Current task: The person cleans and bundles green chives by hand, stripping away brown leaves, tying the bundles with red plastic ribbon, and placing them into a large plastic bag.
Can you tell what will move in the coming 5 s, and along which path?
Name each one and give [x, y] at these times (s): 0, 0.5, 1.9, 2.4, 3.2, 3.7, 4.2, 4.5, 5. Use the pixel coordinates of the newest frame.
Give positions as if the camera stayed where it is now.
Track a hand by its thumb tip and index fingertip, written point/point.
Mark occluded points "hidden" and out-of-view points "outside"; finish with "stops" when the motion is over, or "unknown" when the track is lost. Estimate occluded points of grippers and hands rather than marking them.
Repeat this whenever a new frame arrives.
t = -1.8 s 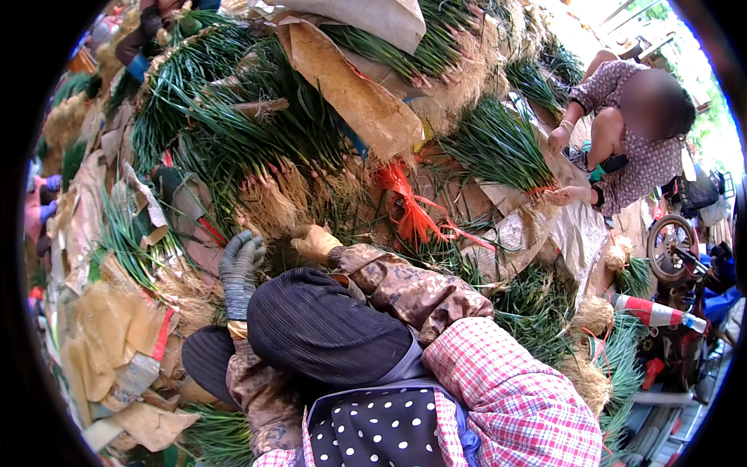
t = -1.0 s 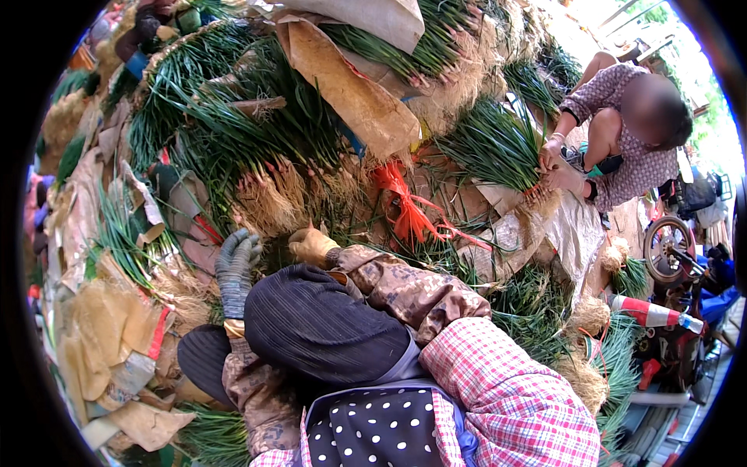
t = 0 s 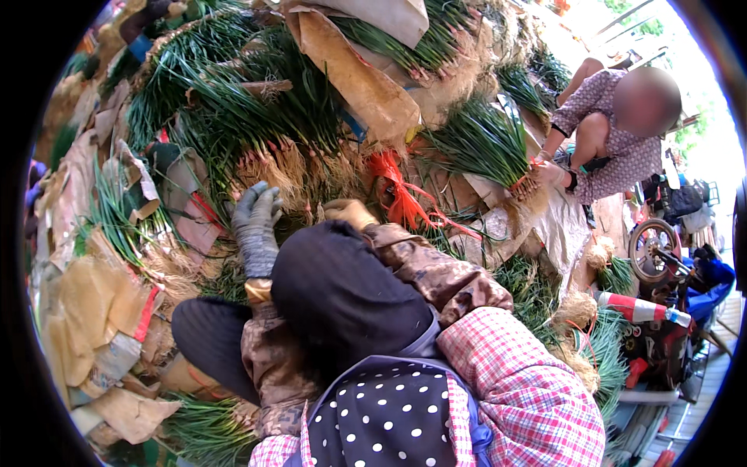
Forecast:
left hand: [269, 188]/[266, 182] [383, 162]/[384, 153] [516, 199]/[511, 182] [513, 192]/[513, 188] [520, 186]/[520, 187] [519, 179]/[518, 183] [521, 198]/[524, 192] [521, 192]/[521, 194] [520, 182]/[521, 187]
right hand: [329, 212]/[326, 210] [520, 201]/[519, 193] [530, 205]/[534, 205] [518, 186]/[518, 187] [535, 194]/[537, 189] [527, 197]/[527, 191] [520, 194]/[521, 183] [532, 189]/[545, 176] [525, 194]/[524, 200]

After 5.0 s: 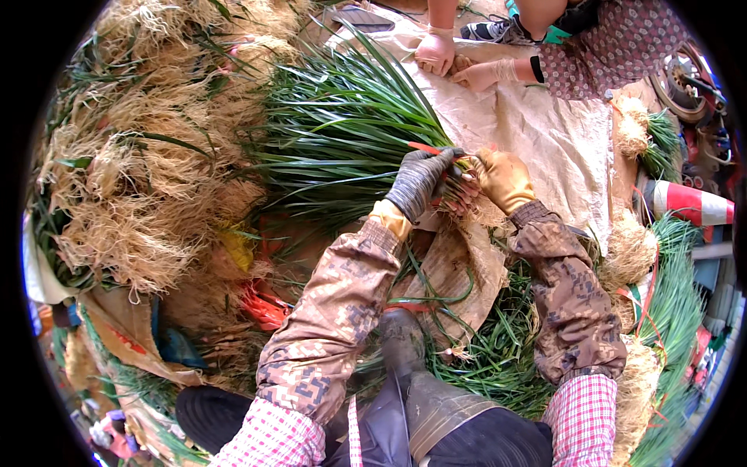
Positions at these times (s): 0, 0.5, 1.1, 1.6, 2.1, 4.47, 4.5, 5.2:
red plastic ribbon: [441, 154] [443, 157] [456, 173] [450, 172] [443, 171] [437, 162] [436, 163] [453, 161]
left hand: [450, 152]/[459, 154] [453, 154]/[456, 159] [468, 189]/[460, 179] [475, 193]/[471, 185] [456, 177]/[449, 163] [450, 168]/[437, 143] [448, 165]/[434, 142] [454, 171]/[435, 141]
right hand: [474, 160]/[479, 166] [438, 195]/[432, 194] [465, 220]/[467, 207] [426, 171]/[435, 158] [460, 168]/[460, 164] [460, 154]/[462, 156] [459, 154]/[461, 156] [465, 172]/[458, 169]

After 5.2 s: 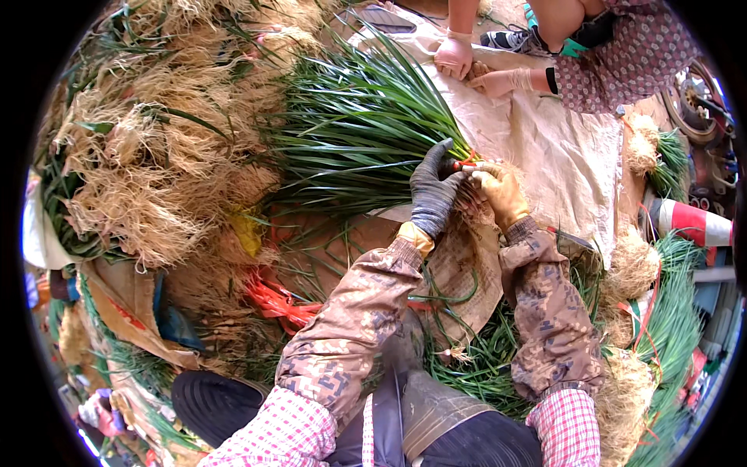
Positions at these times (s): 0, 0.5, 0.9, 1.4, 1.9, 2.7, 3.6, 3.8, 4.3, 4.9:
red plastic ribbon: [466, 163] [454, 159] [451, 165] [448, 171] [449, 175] [463, 183] [460, 175] [457, 174] [456, 172] [451, 185]
left hand: [466, 174]/[449, 143] [454, 167]/[450, 138] [449, 165]/[452, 139] [451, 169]/[454, 161] [446, 175]/[441, 149] [453, 178]/[454, 170] [447, 166]/[447, 169] [446, 167]/[445, 169] [450, 168]/[452, 171] [453, 174]/[448, 169]
right hand: [476, 176]/[469, 172] [470, 168]/[461, 157] [460, 174]/[460, 169] [457, 173]/[457, 169] [459, 177]/[459, 171] [464, 178]/[468, 174] [462, 177]/[462, 170] [459, 184]/[460, 172] [463, 168]/[464, 167] [460, 168]/[459, 167]

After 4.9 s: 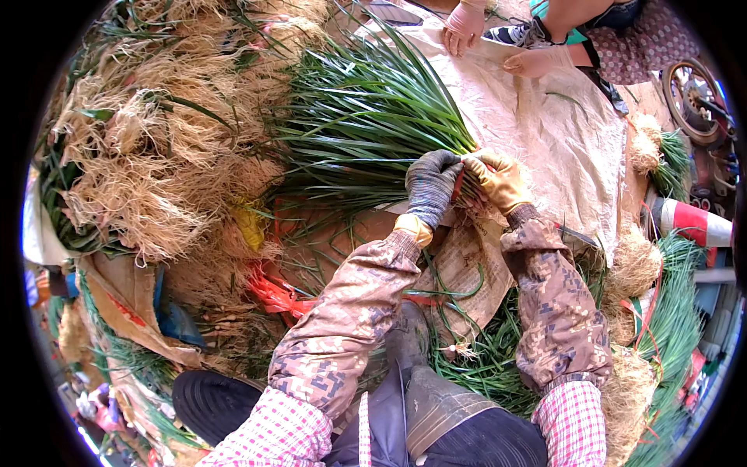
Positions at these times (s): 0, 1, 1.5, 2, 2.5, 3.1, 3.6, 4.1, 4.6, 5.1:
red plastic ribbon: [459, 180] [467, 179] [479, 174] [490, 172] [486, 169] [480, 176] [475, 172] [470, 185] [482, 185] [480, 173]
left hand: [461, 168]/[456, 164] [450, 187]/[446, 188] [462, 192]/[445, 168] [493, 196]/[476, 187] [501, 178]/[492, 198] [481, 186]/[472, 194] [466, 183]/[467, 197] [485, 180]/[492, 188] [492, 175]/[499, 180] [487, 182]/[489, 189]
right hand: [469, 162]/[467, 162] [483, 173]/[478, 175] [483, 162]/[478, 175] [496, 154]/[491, 161] [494, 159]/[489, 162] [494, 163]/[487, 162] [489, 162]/[483, 173] [493, 178]/[492, 190] [481, 204]/[485, 211] [493, 169]/[483, 185]

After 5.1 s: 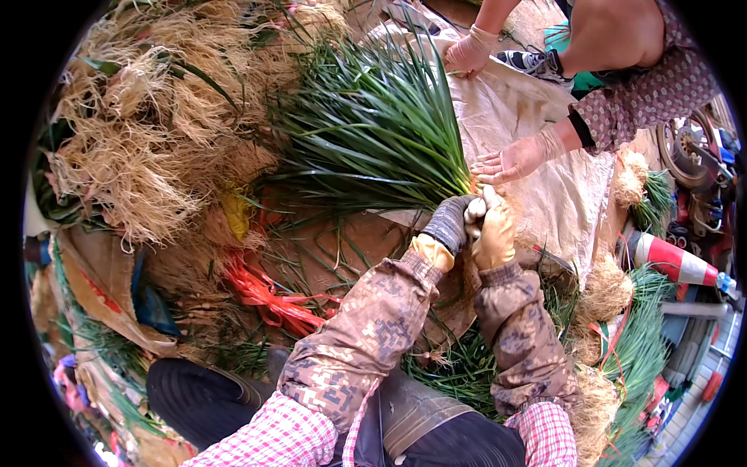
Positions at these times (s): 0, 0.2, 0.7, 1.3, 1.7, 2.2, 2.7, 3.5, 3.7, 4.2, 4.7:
bundle of green chives: [388, 138] [390, 135] [385, 142] [364, 143] [377, 143] [383, 140] [389, 138] [418, 132] [416, 113] [423, 126] [429, 137]
red plastic ribbon: [474, 189] [471, 200] [471, 206] [470, 200] [469, 196] [465, 209] [466, 214] [418, 201] [422, 201] [435, 201] [359, 193]
left hand: [478, 198]/[481, 205] [480, 205]/[485, 209] [458, 202]/[468, 226] [470, 202]/[477, 201] [461, 209]/[475, 213] [454, 217]/[460, 230] [489, 221]/[486, 217] [403, 219]/[373, 187] [439, 226]/[414, 191] [419, 224]/[402, 196] [367, 204]/[363, 181]
right hand: [488, 188]/[477, 201] [480, 213]/[476, 230] [514, 206]/[506, 223] [477, 183]/[463, 203] [455, 212]/[446, 228] [456, 226]/[445, 242] [476, 255]/[462, 268] [457, 152]/[436, 160] [412, 148]/[400, 164] [397, 188]/[377, 208] [418, 153]/[397, 168]

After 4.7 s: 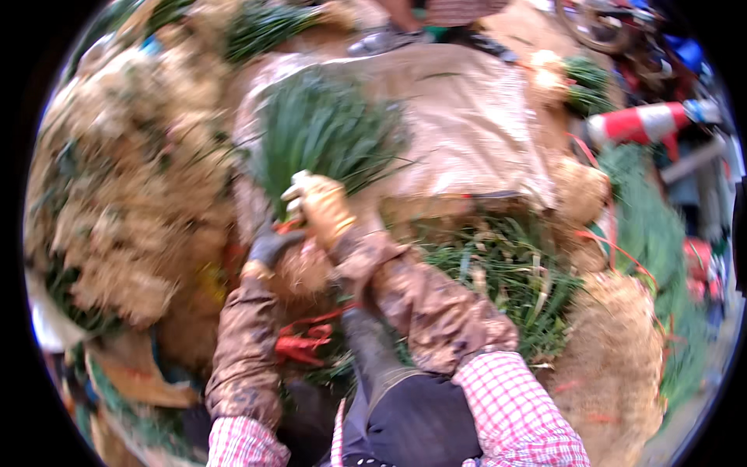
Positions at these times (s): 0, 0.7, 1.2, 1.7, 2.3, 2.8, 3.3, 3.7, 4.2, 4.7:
bundle of green chives: [317, 158] [320, 152] [328, 154] [332, 157] [328, 157] [322, 155] [322, 149] [333, 155] stops
red plastic ribbon: [286, 225] [305, 222] [324, 231] [328, 234] [326, 238] [335, 238] [332, 234] [330, 231] hidden hidden
left hand: [304, 231]/[297, 215] [298, 206]/[312, 202] [299, 212]/[307, 212] [295, 213]/[301, 211] [297, 215]/[303, 211] [303, 213]/[312, 210] [296, 209]/[306, 199] [301, 221]/[309, 217] [313, 237]/[301, 226] [321, 226]/[313, 217]
right hand: [299, 177]/[291, 195] [303, 202]/[301, 225] [296, 264]/[300, 262] [483, 120]/[484, 120] [572, 109]/[574, 97] [327, 245]/[335, 252] [278, 209]/[269, 221] [281, 248]/[278, 262] [310, 209]/[297, 227] [305, 225]/[299, 247]

